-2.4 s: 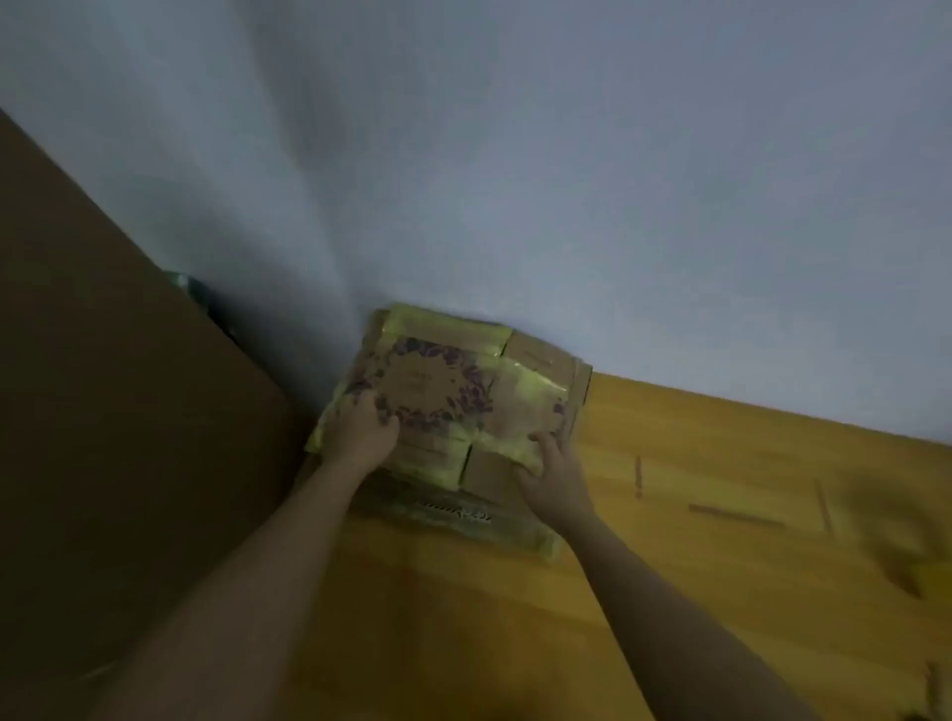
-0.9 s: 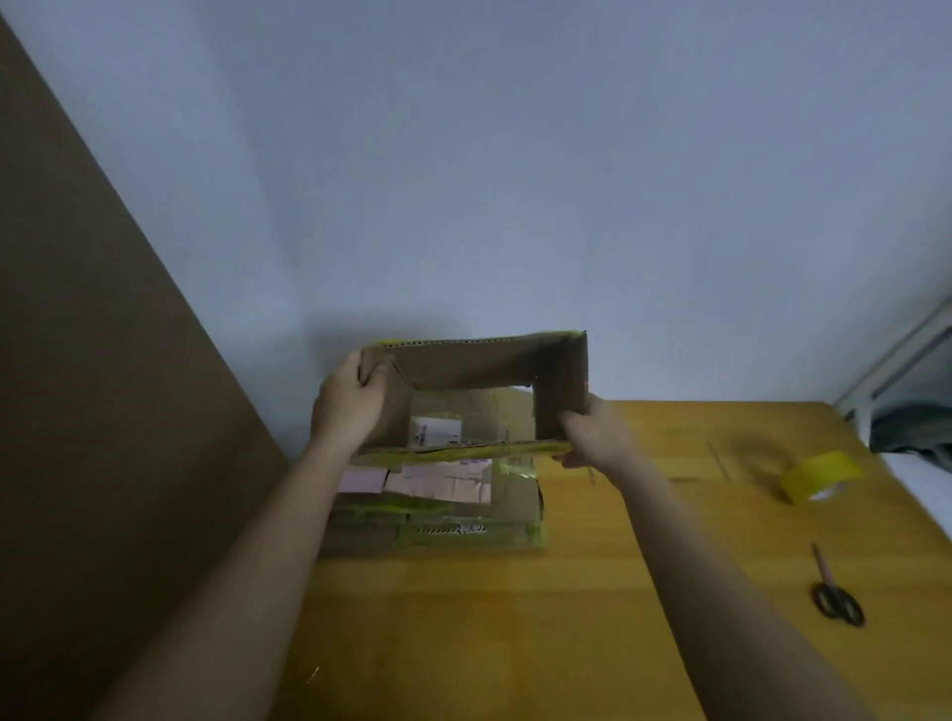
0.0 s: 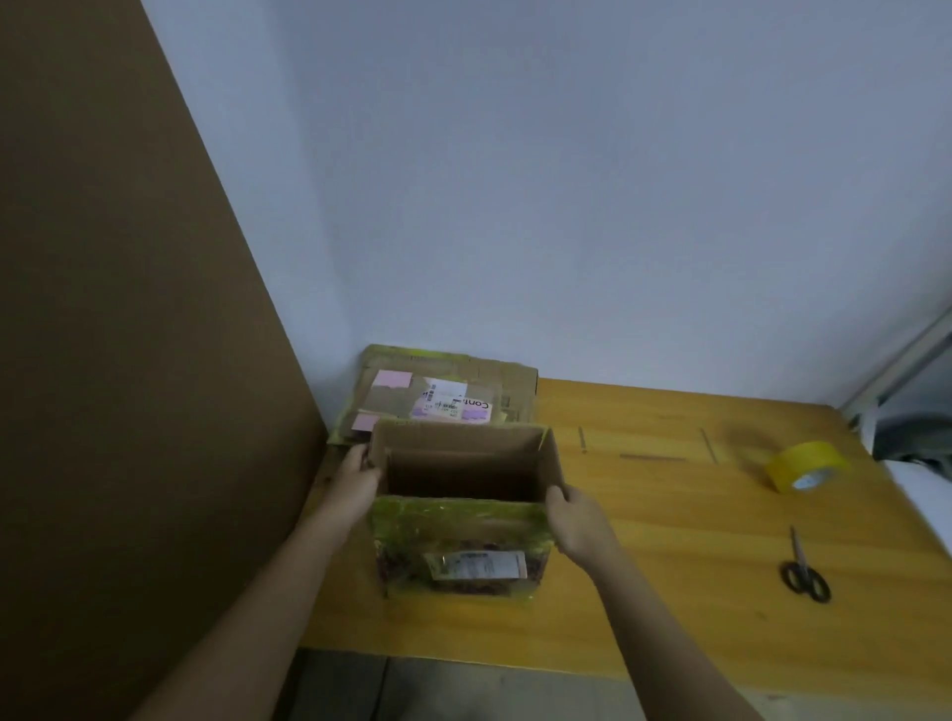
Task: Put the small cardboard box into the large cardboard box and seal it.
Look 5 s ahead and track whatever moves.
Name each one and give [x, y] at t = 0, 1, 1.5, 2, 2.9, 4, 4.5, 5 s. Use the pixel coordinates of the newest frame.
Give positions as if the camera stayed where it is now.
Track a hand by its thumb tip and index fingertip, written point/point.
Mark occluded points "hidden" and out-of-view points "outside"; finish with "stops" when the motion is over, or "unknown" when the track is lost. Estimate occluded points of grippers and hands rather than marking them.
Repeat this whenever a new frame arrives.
cardboard box with purple floral print and yellow tape: [463, 510] [457, 502] [464, 498] [475, 501] [456, 480] stops
left hand: [378, 462]/[377, 442] [379, 480]/[372, 444] [378, 446]/[390, 438] [448, 464]/[388, 448] [397, 481]/[409, 460] [414, 466]/[419, 474] [407, 475]/[397, 453] [425, 469]/[380, 401]
right hand: [550, 483]/[541, 496] [469, 423]/[470, 428] [466, 411]/[465, 420] [465, 423]/[465, 426] [475, 389]/[482, 383] [506, 507]/[511, 474] [500, 489]/[538, 432] [493, 489]/[500, 407]

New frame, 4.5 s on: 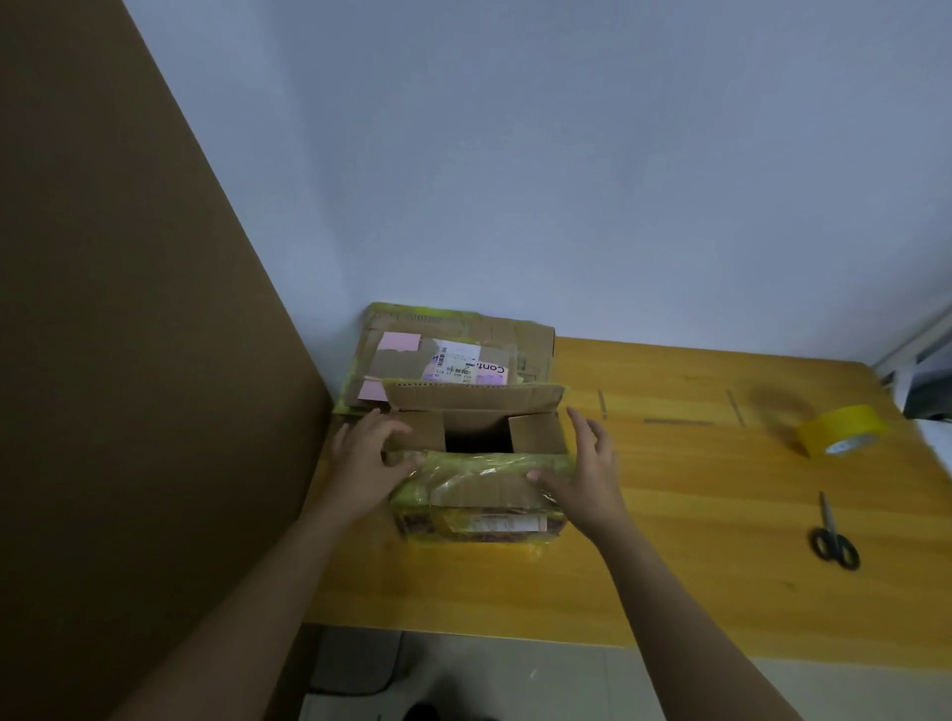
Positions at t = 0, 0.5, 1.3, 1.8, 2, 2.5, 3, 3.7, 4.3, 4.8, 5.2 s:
cardboard box with purple floral print and yellow tape: [478, 468] [480, 467] [469, 470] [469, 471] [469, 470] [470, 474] [616, 482] [931, 513] [940, 465] [843, 485] [771, 475]
left hand: [424, 456]/[411, 432] [444, 451]/[390, 375] [413, 422]/[388, 401] [416, 437]/[390, 404] [414, 433]/[381, 418] [410, 432]/[407, 423] [562, 415]/[543, 395] [869, 448]/[816, 429] [875, 418]/[848, 415] [804, 472]/[767, 467] [742, 490]/[710, 482]
right hand: [527, 471]/[568, 406] [519, 470]/[525, 379] [528, 456]/[550, 421] [556, 433]/[553, 428] [552, 433]/[567, 406] [554, 442]/[549, 434] [732, 494]/[721, 477] outside outside [894, 501]/[871, 497] [851, 573]/[813, 532]

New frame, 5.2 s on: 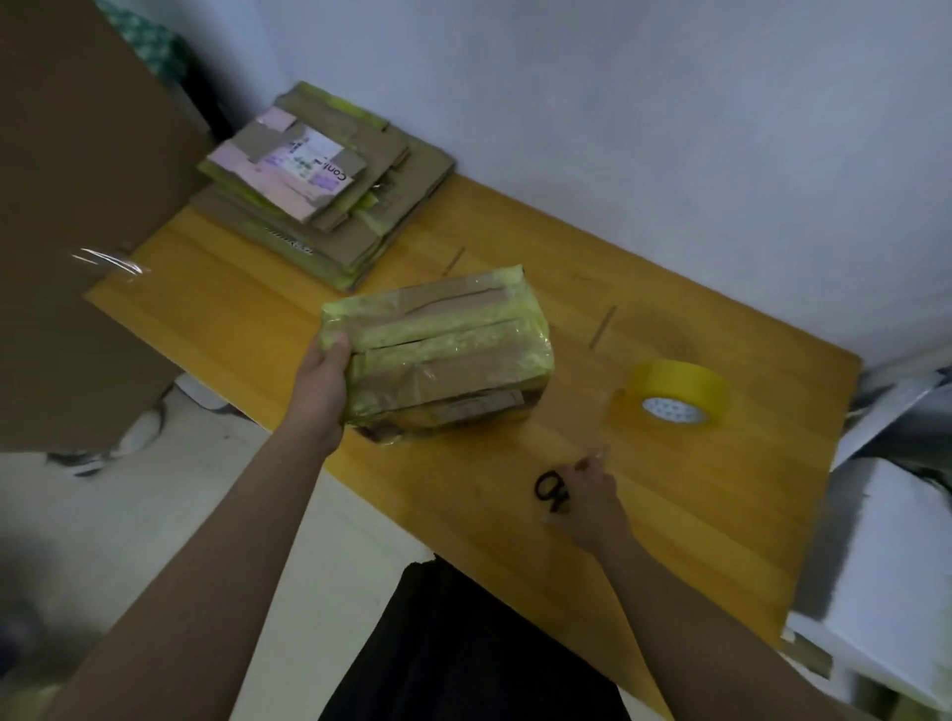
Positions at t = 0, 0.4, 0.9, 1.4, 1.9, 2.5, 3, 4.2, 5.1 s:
cardboard box with purple floral print and yellow tape: [440, 354] [472, 274] [510, 240] [515, 278] [522, 272] [529, 274] [535, 276] [608, 334] [663, 413]
roll of yellow packing tape: [680, 394] [680, 394] [680, 394] [697, 397] [713, 401] [727, 402] [701, 406] [903, 320] [760, 337]
black-handled scissors: [564, 480] [577, 403] [645, 325] stops
left hand: [340, 330]/[347, 321] [385, 250]/[377, 251] [427, 205]/[417, 207] [433, 235]/[429, 236] [439, 233]/[437, 229] [446, 234]/[440, 236] [454, 236]/[447, 235] [534, 259]/[521, 265] [616, 307]/[587, 263]
right hand: [543, 515]/[555, 469] [563, 424]/[567, 384] [621, 376]/[667, 333] [642, 374]/[641, 363] [656, 389]/[655, 387] [670, 388]/[673, 395] [656, 385]/[667, 396] [912, 265]/[929, 257] [782, 290]/[773, 269]

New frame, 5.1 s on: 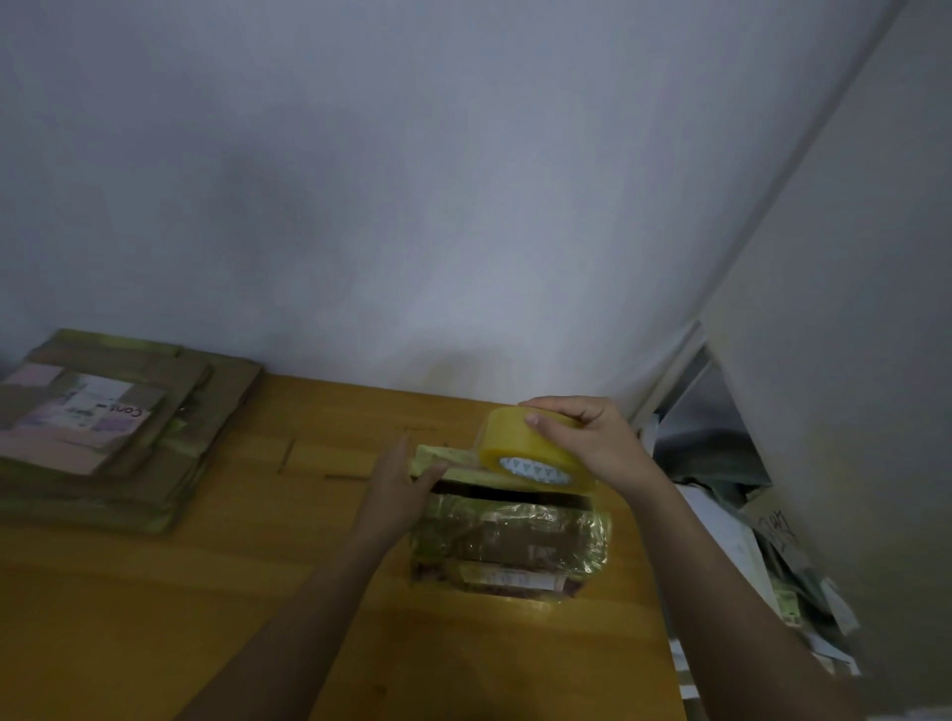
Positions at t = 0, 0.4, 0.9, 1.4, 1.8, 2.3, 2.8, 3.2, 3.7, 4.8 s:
roll of yellow packing tape: [535, 447] [541, 430] [550, 430] [571, 403] [572, 408] [560, 414] [582, 431] [577, 435] [550, 471] [544, 482]
left hand: [441, 457]/[408, 428] [456, 395]/[482, 429] [481, 415]/[485, 426] [484, 342]/[482, 357] [475, 367]/[481, 377] [456, 368]/[462, 376] [504, 522]/[457, 428] [479, 518]/[464, 456] [477, 520]/[459, 472] [451, 564]/[447, 459]
right hand: [531, 417]/[521, 405] [546, 397]/[538, 386] [547, 400]/[540, 386] [555, 379]/[550, 359] [549, 384]/[544, 367] [540, 386]/[541, 378] [558, 404]/[557, 403] [551, 411]/[551, 408] [511, 429]/[505, 425] [493, 446]/[491, 446]

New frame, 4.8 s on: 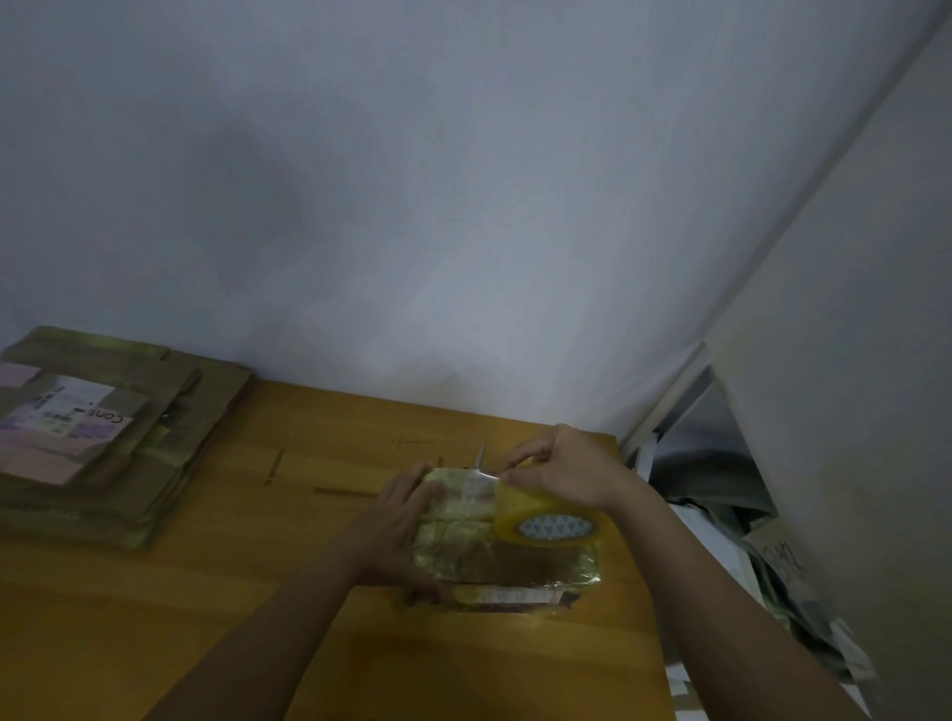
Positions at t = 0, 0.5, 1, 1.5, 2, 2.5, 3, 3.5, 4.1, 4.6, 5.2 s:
cardboard box with purple floral print and yellow tape: [498, 547] [497, 548] [494, 547] [496, 542] [502, 550] [493, 551] [476, 558] stops
roll of yellow packing tape: [550, 513] [549, 516] [537, 517] [538, 509] [547, 502] [534, 509] [518, 519] [503, 521] [478, 514] [473, 517] [466, 518]
left hand: [451, 596]/[447, 481] [467, 597]/[455, 458] [465, 590]/[450, 468] [455, 601]/[463, 474] [446, 587]/[457, 469] [443, 596]/[429, 460] [413, 480]/[414, 500] [391, 494]/[394, 513] [373, 513]/[376, 534] [389, 521]/[387, 542] [392, 528]/[398, 545]
right hand: [498, 472]/[495, 473] [495, 470]/[494, 470] [483, 475]/[482, 474] [490, 465]/[488, 466] [498, 450]/[495, 451] [484, 460]/[482, 461] [460, 473]/[458, 480] [430, 492]/[445, 439] [428, 484]/[449, 472] [423, 488]/[447, 484] [413, 490]/[443, 486]

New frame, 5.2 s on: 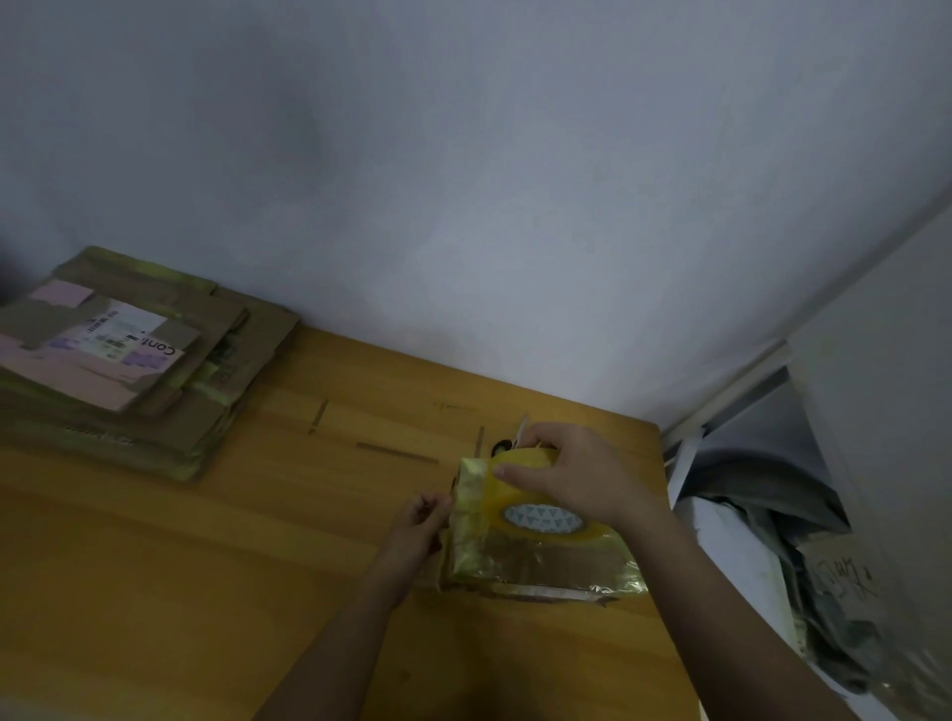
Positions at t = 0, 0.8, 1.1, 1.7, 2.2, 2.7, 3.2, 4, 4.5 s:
cardboard box with purple floral print and yellow tape: [535, 543] [534, 543] [536, 543] [541, 537] [524, 534] [528, 537] [525, 528] stops
roll of yellow packing tape: [544, 500] [547, 502] [544, 496] [584, 502] [597, 511] [601, 506] [642, 516] [688, 548] [673, 544]
left hand: [450, 496]/[451, 512] [492, 582]/[484, 444] [490, 591]/[490, 455] [489, 579]/[492, 449] [459, 567]/[484, 445] [502, 572]/[512, 449] [494, 564]/[509, 441] [486, 560]/[506, 442] [483, 560]/[501, 442]
right hand: [492, 464]/[519, 464] [493, 467]/[522, 465] [521, 473]/[526, 460] [534, 468]/[544, 457] [536, 477]/[562, 450] [572, 477]/[577, 469] [597, 475]/[648, 491] [634, 512]/[681, 526] [619, 512]/[667, 525]

